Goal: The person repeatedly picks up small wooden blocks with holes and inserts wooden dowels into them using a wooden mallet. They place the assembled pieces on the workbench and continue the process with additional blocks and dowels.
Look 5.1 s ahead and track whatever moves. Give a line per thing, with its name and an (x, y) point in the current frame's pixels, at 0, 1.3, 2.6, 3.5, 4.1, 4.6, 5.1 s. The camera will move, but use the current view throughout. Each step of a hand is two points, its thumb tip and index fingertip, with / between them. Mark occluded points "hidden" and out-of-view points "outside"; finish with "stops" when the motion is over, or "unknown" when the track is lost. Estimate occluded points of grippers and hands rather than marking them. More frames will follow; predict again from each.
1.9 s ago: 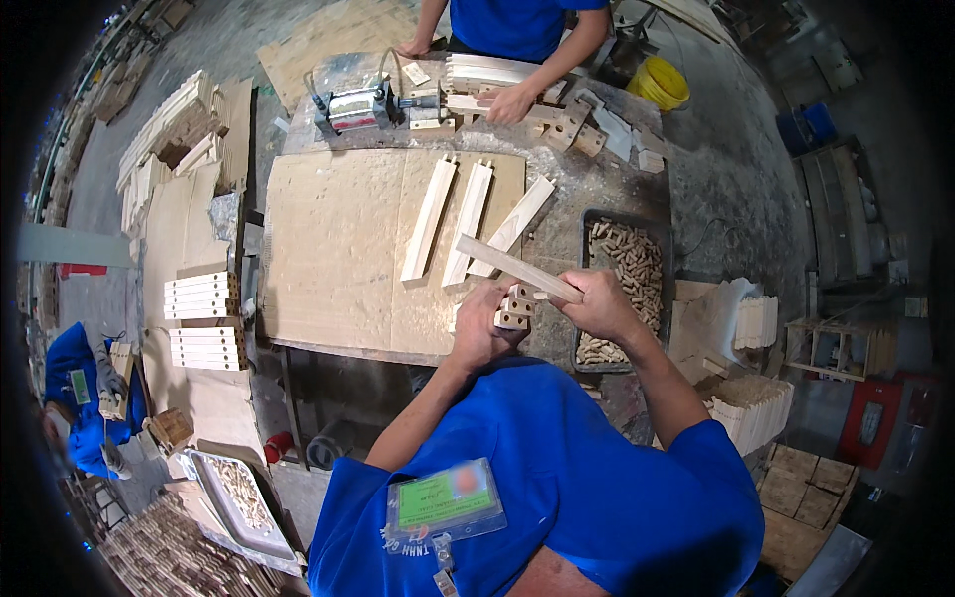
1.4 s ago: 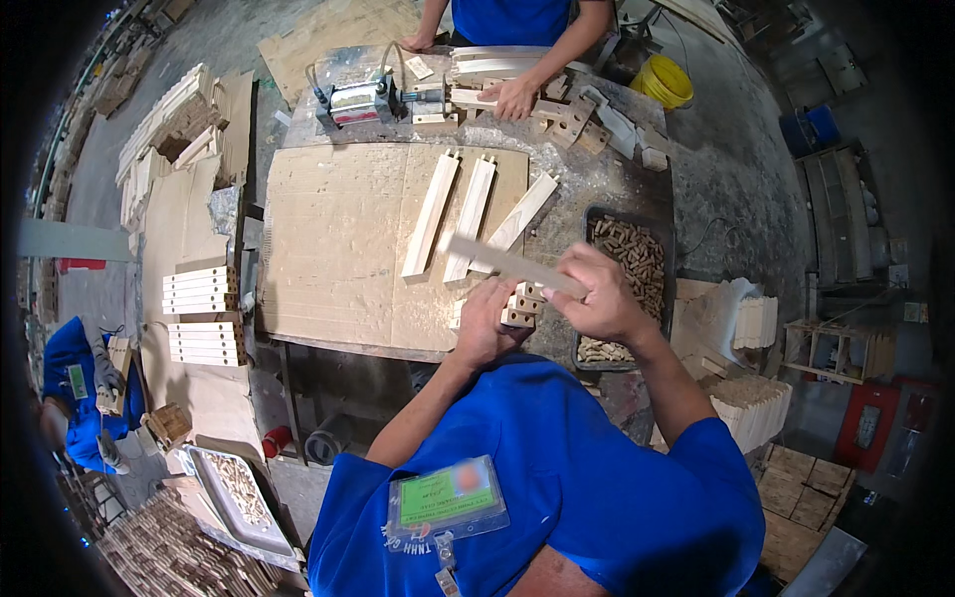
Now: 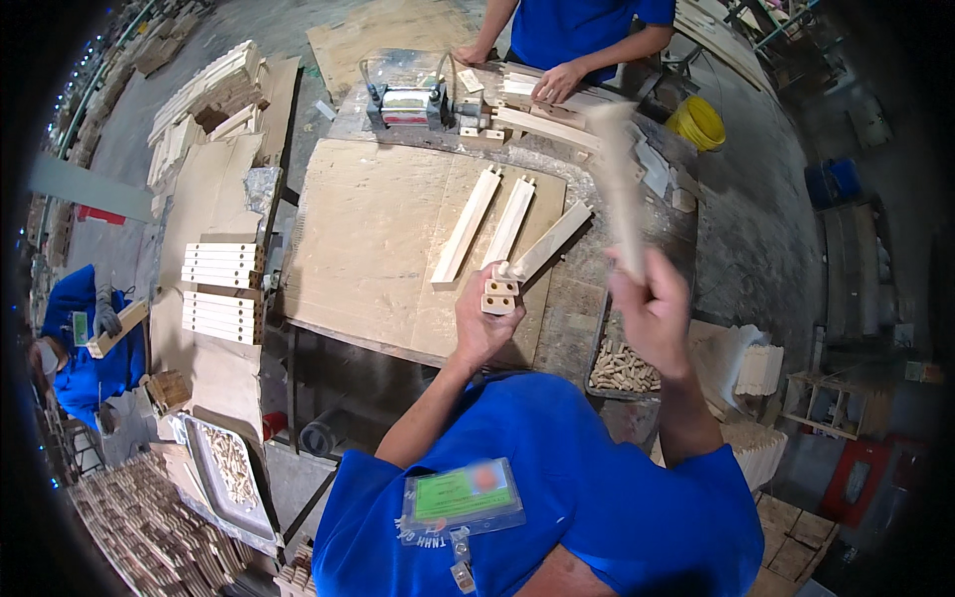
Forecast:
wooden stick mallet: (619, 194) (673, 296) (549, 305) (539, 295) (520, 311) (552, 270) (493, 298)
drilled wooden block: (504, 273) (487, 256) (487, 228) stops
drilled wooden block: (501, 288) (448, 250) (529, 320) (548, 320) (549, 331) (528, 306) (530, 314)
drilled wooden block: (498, 304) (450, 268) (530, 328) (541, 332) (546, 339) (526, 321) (528, 323)
left hand: (519, 305)/(503, 266) (471, 268)/(452, 227) (543, 333)/(543, 297) (550, 338)/(553, 314) (553, 344)/(549, 327) (537, 324)/(533, 290) (540, 325)/(537, 295)
right hand: (611, 270)/(610, 270) (649, 321)/(651, 327) (581, 333)/(582, 323) (572, 330)/(585, 325) (567, 331)/(576, 326) (575, 328)/(577, 316) (546, 308)/(553, 300)

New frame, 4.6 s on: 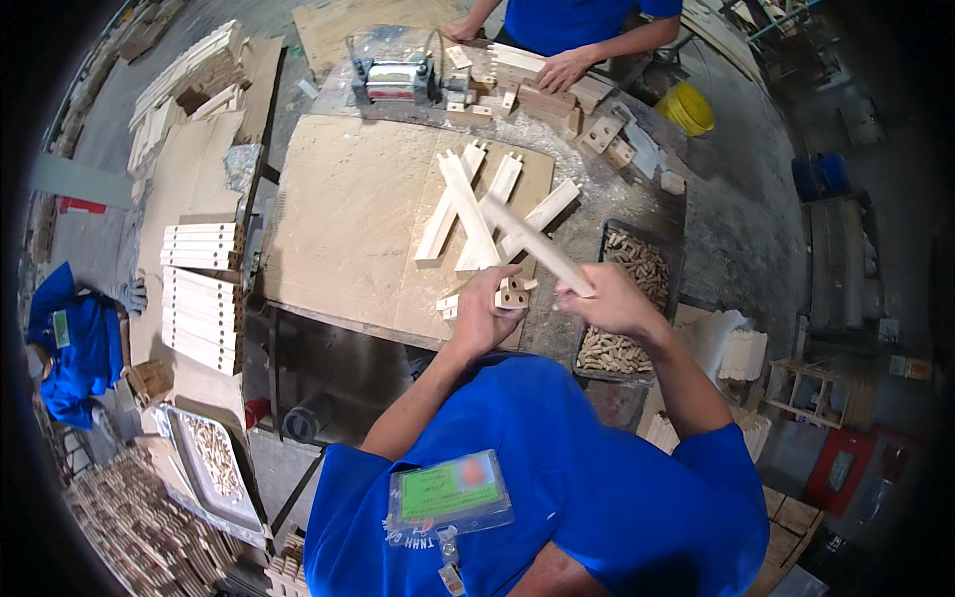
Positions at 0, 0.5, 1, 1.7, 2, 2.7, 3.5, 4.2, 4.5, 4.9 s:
wooden stick mallet: (537, 246) (477, 275) (464, 279) (485, 266) (494, 260) (641, 301) (600, 293) (595, 296) (633, 281) (585, 272)
drilled wooden block: (512, 285) (515, 292) (495, 283) (467, 270) (466, 267) (451, 223) (453, 231) stops
drilled wooden block: (510, 300) (513, 302) (514, 301) (466, 285) (466, 283) (429, 231) (512, 310) (518, 311) stops
left hand: (522, 303)/(517, 267) (525, 304)/(522, 273) (524, 303)/(524, 274) (489, 284)/(473, 259) (487, 280)/(472, 253) (453, 231)/(430, 204) (531, 312)/(523, 293) (529, 317)/(525, 294) stops
right hand: (561, 305)/(564, 293) (532, 285)/(539, 277) (527, 286)/(532, 280) (530, 317)/(532, 295) (532, 314)/(539, 290) (621, 325)/(624, 327) (592, 320)/(603, 319) (591, 326)/(598, 319) (601, 308)/(598, 307) (562, 313)/(568, 311)

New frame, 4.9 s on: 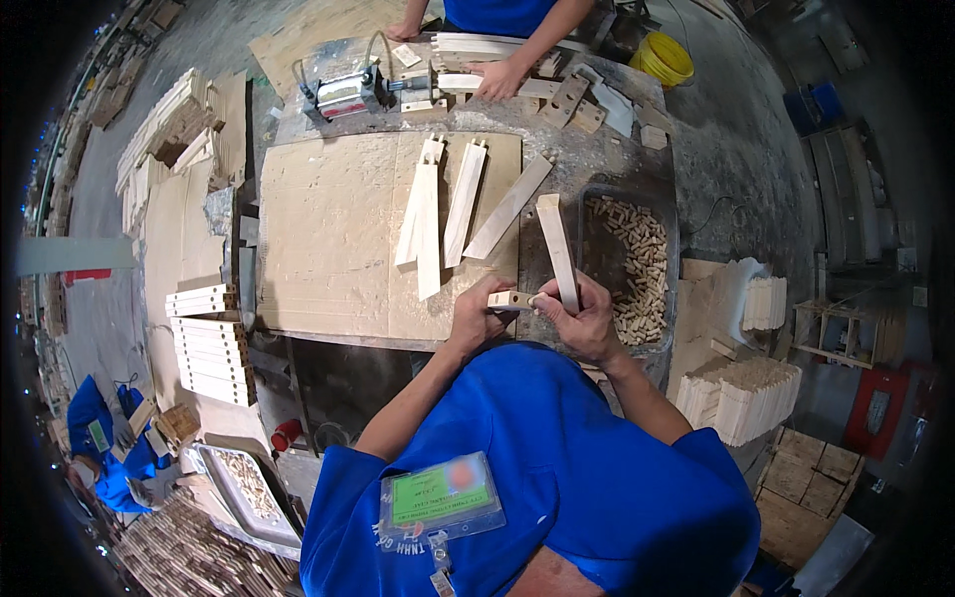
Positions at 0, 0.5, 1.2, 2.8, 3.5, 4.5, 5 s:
wooden stick mallet: (558, 254) (539, 273) (577, 244) (478, 286) (550, 207) (505, 265) (540, 253)
drilled wooden block: (510, 300) (515, 301) (518, 292) (519, 293) (490, 270) (489, 265) (446, 196)
left hand: (521, 308)/(512, 283) (521, 306)/(511, 293) (523, 297)/(507, 288) (526, 297)/(521, 283) (495, 278)/(479, 261) (497, 277)/(472, 255) (443, 208)/(407, 187)
right hand: (539, 300)/(546, 296) (537, 301)/(553, 306) (544, 299)/(553, 298) (528, 286)/(526, 280) (574, 277)/(579, 233) (533, 305)/(535, 290) (551, 302)/(558, 291)

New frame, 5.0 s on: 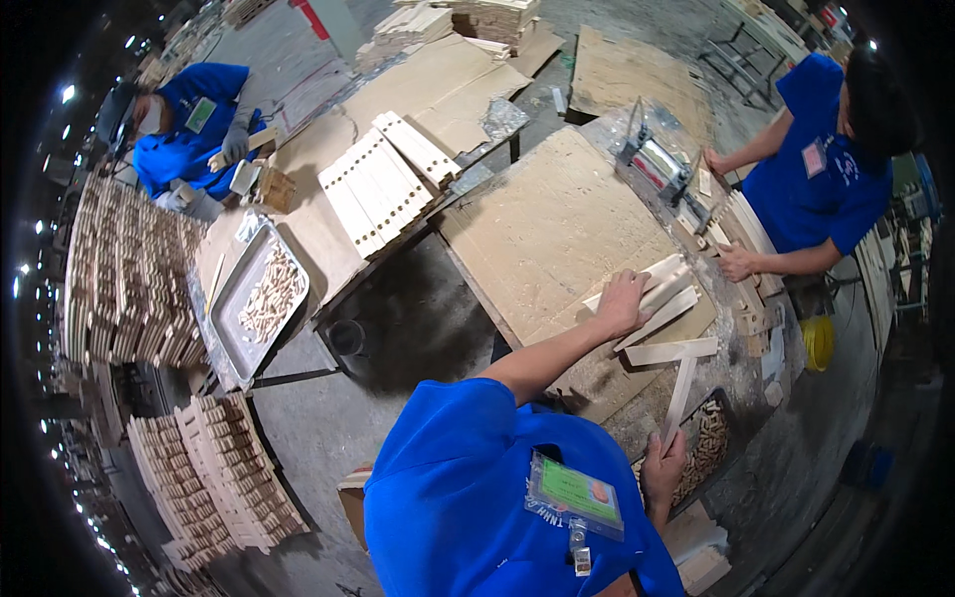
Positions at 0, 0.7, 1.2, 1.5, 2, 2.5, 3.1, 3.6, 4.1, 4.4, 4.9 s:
wooden stick mallet: (679, 400) (655, 377) (648, 367) (651, 361) (649, 365) (620, 350) (658, 382) (680, 376) (687, 461) (693, 496) (686, 474)
bundle of drilled wooden blocks: (358, 213) (351, 198) (352, 193) (349, 187) (349, 190) (440, 316) (618, 419) (642, 415) (636, 405) (642, 416) (645, 421)
left hand: (652, 310)/(646, 272) (392, 222)/(339, 213) (395, 215)/(344, 208) (394, 216)/(342, 202) (385, 217)/(340, 207) (415, 320)/(435, 324) (628, 379)/(626, 409) (621, 416)/(626, 373) (611, 426)/(633, 384) (614, 435)/(644, 392) (613, 436)/(651, 393)
right hand: (654, 435)/(662, 431) (639, 414)/(653, 399) (635, 404)/(648, 388) (639, 397)/(651, 381) (632, 397)/(636, 392) (599, 391)/(611, 377) (625, 416)/(630, 396) (643, 407)/(646, 389) (668, 442)/(654, 451) (673, 500)/(673, 512) (661, 471)/(660, 472)

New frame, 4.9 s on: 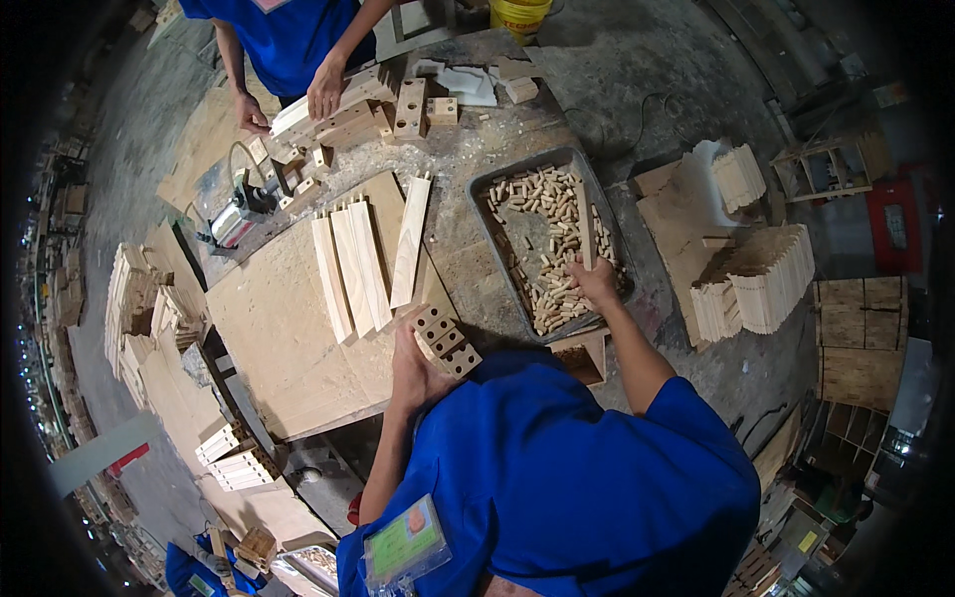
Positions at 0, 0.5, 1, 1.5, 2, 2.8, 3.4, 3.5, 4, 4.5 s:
wooden stick mallet: (585, 227) (594, 248) (588, 224) (430, 293) (413, 324) (478, 199) (449, 216) (440, 230) (400, 328) (400, 338)
bundle of drilled wooden blocks: (445, 342) (446, 341) (450, 339) (461, 335) (475, 335) stops
right hand: (568, 261)/(571, 259) (571, 250)/(563, 253) (559, 266)/(565, 264) (470, 303)/(463, 293) (468, 305)/(461, 296) (510, 255)/(504, 245) (485, 283)/(481, 269) (481, 290)/(471, 277) (449, 311)/(444, 298) (445, 307)/(437, 302)

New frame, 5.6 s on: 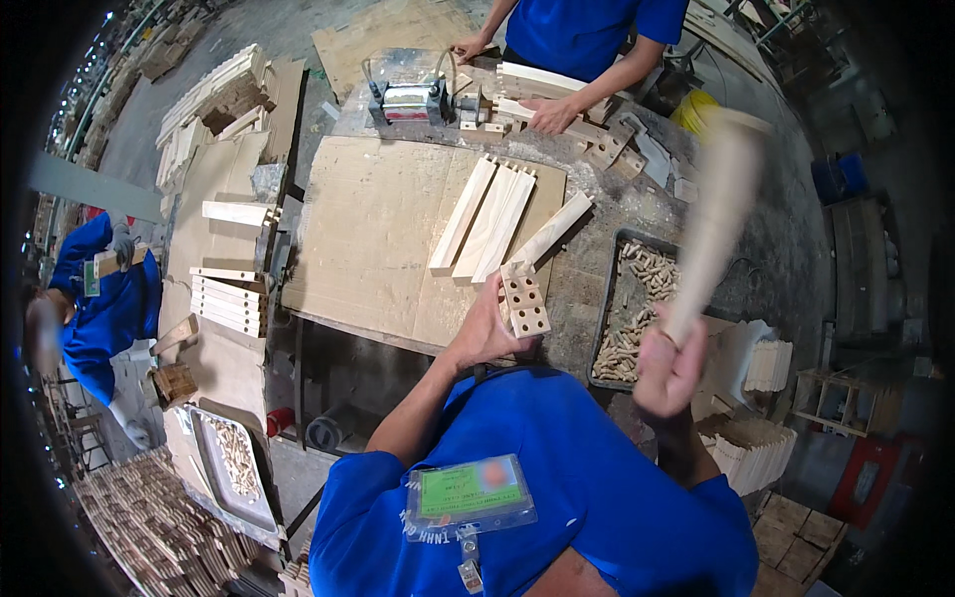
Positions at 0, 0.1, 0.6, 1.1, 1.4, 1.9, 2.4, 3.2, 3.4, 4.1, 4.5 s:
wooden stick mallet: (710, 224) (715, 307) (555, 219) (581, 157) (599, 210) (653, 301) (665, 307) (567, 299) (565, 299) (613, 267) (549, 298)
bundle of drilled wooden blocks: (524, 301) (527, 302) (533, 309) (501, 325) (491, 319) (523, 312) (537, 314) (561, 335) (563, 335) (572, 323) (572, 330)
drilled wooden block: (516, 273) (520, 272) (532, 278) (506, 250) (473, 207) stops
left hand: (536, 340)/(514, 271) (539, 336)/(518, 268) (544, 343)/(532, 271) (528, 347)/(513, 301) (521, 335)/(502, 301) (538, 320)/(523, 289) (550, 331)/(540, 297) (562, 352)/(568, 306) (561, 347)/(564, 304) (566, 340)/(569, 295) (560, 339)/(565, 306)
right hand: (648, 336)/(650, 313) (608, 342)/(613, 326) (540, 279)/(536, 266) (537, 209)/(530, 204) (576, 250)/(586, 246) (638, 322)/(649, 325) (653, 327)/(658, 325) (608, 315)/(610, 306) (607, 315)/(610, 306) (612, 306)/(618, 294) (600, 300)/(598, 292)

